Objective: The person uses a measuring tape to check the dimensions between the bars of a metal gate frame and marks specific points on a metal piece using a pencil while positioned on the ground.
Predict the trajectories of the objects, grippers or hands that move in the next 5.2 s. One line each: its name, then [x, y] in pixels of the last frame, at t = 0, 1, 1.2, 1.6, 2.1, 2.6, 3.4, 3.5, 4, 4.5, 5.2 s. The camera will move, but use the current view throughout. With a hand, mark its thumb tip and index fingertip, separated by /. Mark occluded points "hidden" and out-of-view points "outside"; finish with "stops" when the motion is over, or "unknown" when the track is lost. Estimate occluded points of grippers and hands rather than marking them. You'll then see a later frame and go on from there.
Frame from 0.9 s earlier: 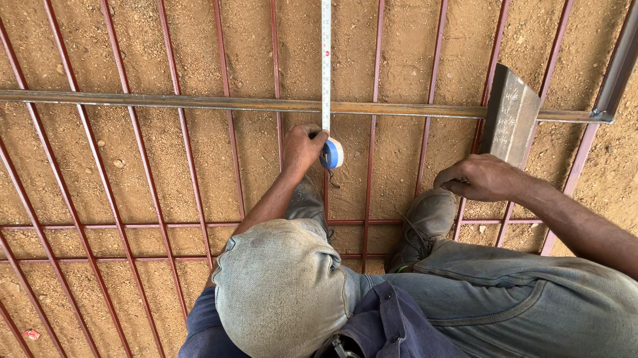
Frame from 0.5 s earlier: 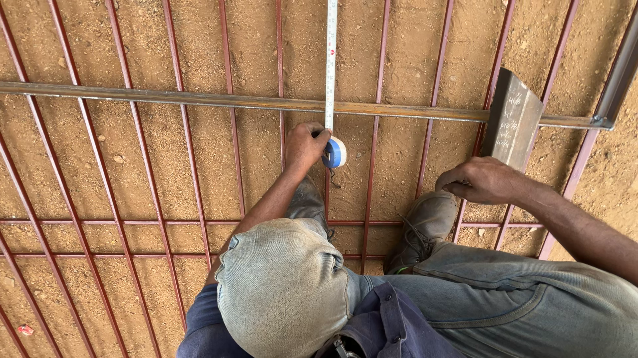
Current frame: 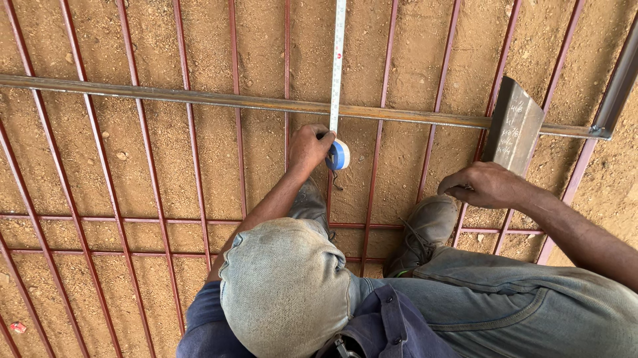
blue and white measuring tape: [338, 155] [306, 155] [304, 153] [302, 152] [302, 152] [299, 152] [293, 152] [293, 152] [290, 152] [290, 153] [285, 151]
left hand: [332, 135]/[330, 138] [301, 135]/[298, 136] [298, 134]/[296, 135] [296, 134]/[294, 134] [296, 134]/[292, 133] [294, 132]/[290, 132] [288, 132]/[286, 134] stops

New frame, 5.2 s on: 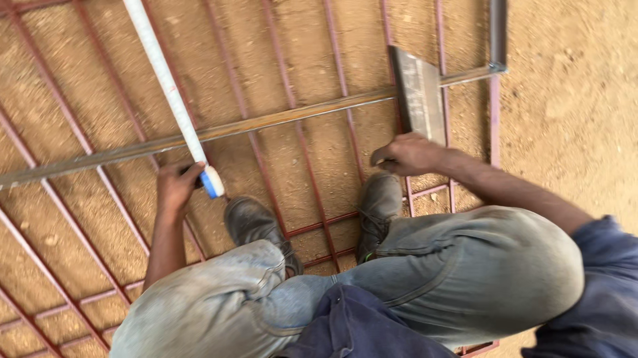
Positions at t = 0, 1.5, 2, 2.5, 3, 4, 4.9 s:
right hand: [383, 169]/[373, 164] [374, 180]/[359, 178] [377, 178]/[363, 176] [379, 174]/[366, 172] [376, 180]/[360, 179] [375, 174]/[365, 176] [381, 175]/[371, 176]

